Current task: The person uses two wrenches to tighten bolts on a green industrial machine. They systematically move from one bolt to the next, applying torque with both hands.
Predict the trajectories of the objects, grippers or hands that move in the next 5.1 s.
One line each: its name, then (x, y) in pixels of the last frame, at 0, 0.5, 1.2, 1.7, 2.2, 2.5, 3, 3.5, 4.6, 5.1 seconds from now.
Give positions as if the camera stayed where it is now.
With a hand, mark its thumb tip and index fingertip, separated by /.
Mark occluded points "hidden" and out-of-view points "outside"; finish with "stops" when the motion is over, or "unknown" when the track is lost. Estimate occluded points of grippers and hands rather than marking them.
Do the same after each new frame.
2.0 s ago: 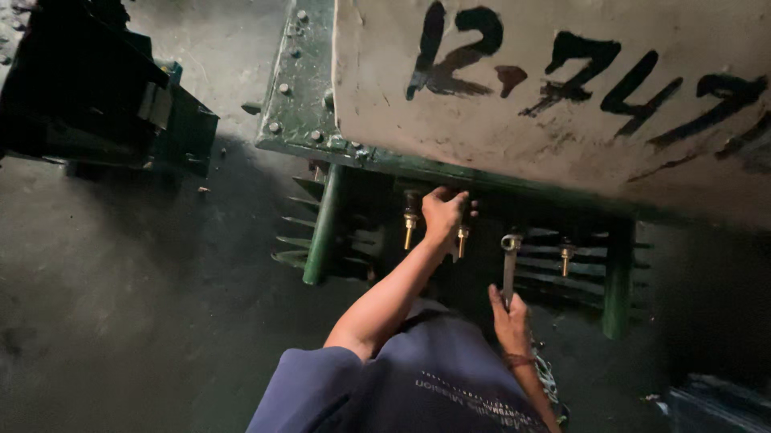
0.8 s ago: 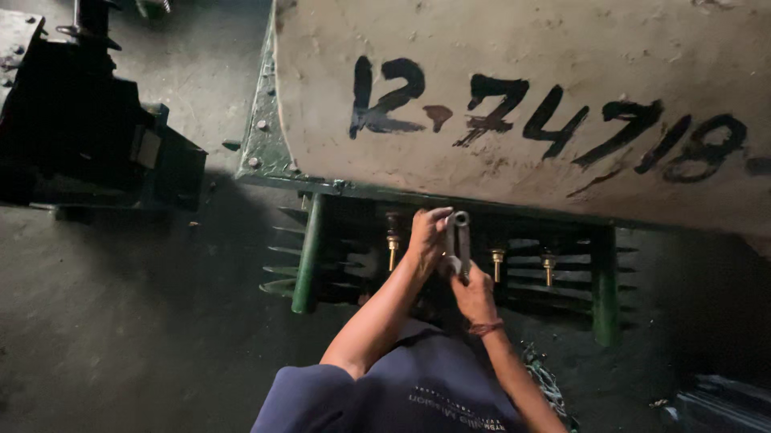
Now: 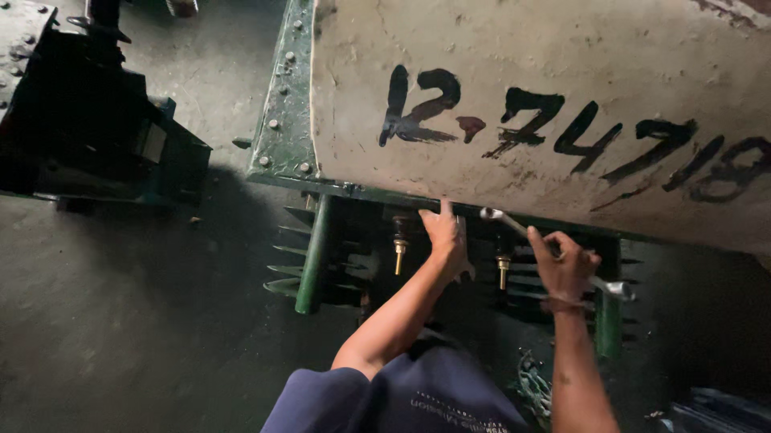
long silver ring wrench: (552, 250) (529, 240) (503, 227) (501, 222) (520, 203) (492, 225) (512, 209) (538, 196) (509, 210) (536, 195)
left hand: (448, 194)/(438, 191) (457, 189)/(426, 199) (474, 175)/(428, 203) (471, 175)/(425, 205) (470, 177)/(431, 195) (474, 175)/(438, 190) (475, 171)/(431, 196) (475, 172)/(431, 194) (478, 170)/(435, 194) (478, 171)/(430, 202)
right hand: (528, 229)/(543, 243) (515, 185)/(538, 159) (505, 207)/(517, 220) (502, 204)/(510, 218) (503, 206)/(517, 217) (505, 205)/(511, 215) (500, 200)/(514, 211) (498, 197)/(516, 203) (508, 197)/(519, 212) (506, 182)/(525, 183)

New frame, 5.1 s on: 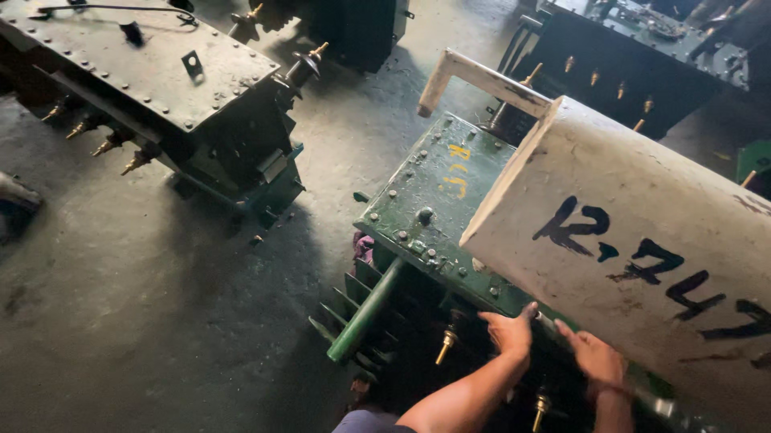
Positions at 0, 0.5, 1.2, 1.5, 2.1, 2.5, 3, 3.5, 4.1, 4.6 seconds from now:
long silver ring wrench: (584, 352) (597, 363) (585, 340) (567, 333) (564, 328) (532, 366) (546, 380) (562, 393) (578, 373) (572, 382)
silver open-end wrench: hidden hidden hidden hidden (490, 364) (494, 372) (479, 378) (464, 384) (502, 364) (489, 377)
left hand: (535, 304)/(476, 314) (537, 301)/(479, 312) (534, 304)/(477, 314) (522, 302)/(474, 309) (513, 293)/(461, 300) (526, 297)/(468, 307) (481, 305)/(474, 304) (473, 308)/(468, 300) (531, 292)/(469, 304) (515, 305)/(465, 313)
right hand: (558, 326)/(575, 335) (570, 347)/(586, 361) (582, 322)/(599, 306) (572, 326)/(597, 302) (558, 319)/(590, 297) (535, 355)/(535, 386) (569, 357)/(592, 354) (535, 376)/(560, 370) (555, 363)/(580, 387) (568, 363)/(574, 395)

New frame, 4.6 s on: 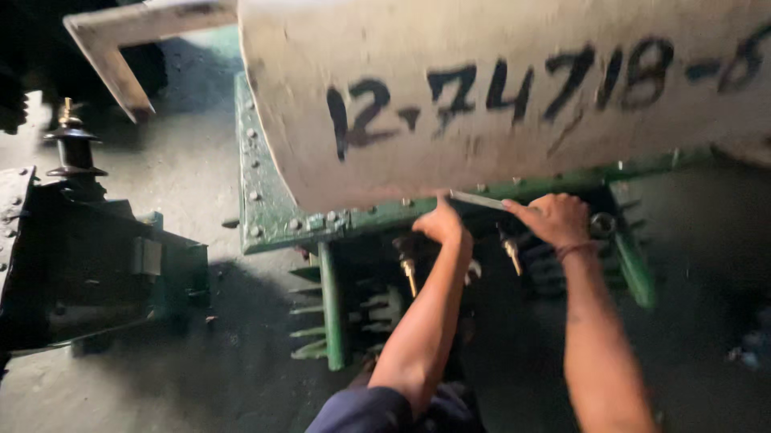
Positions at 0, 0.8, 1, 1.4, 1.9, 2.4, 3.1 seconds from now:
long silver ring wrench: (522, 209) (513, 184) (511, 178) (518, 194) (576, 185) (532, 221) (499, 210)
silver open-end wrench: (469, 257) (459, 261) (463, 245) (467, 254) (472, 264) (459, 280) (445, 248)
left hand: (442, 188)/(415, 227) (427, 200)/(402, 232) (435, 175)/(403, 222) (447, 155)/(413, 206) (441, 199)/(413, 235) (427, 204)/(407, 206) (433, 172)/(400, 216)
right hand: (508, 199)/(531, 216) (496, 187)/(511, 161) (492, 175)/(527, 163) (501, 187)/(530, 203) (518, 182)/(537, 177) (499, 218)/(522, 221) (487, 200)/(518, 219)

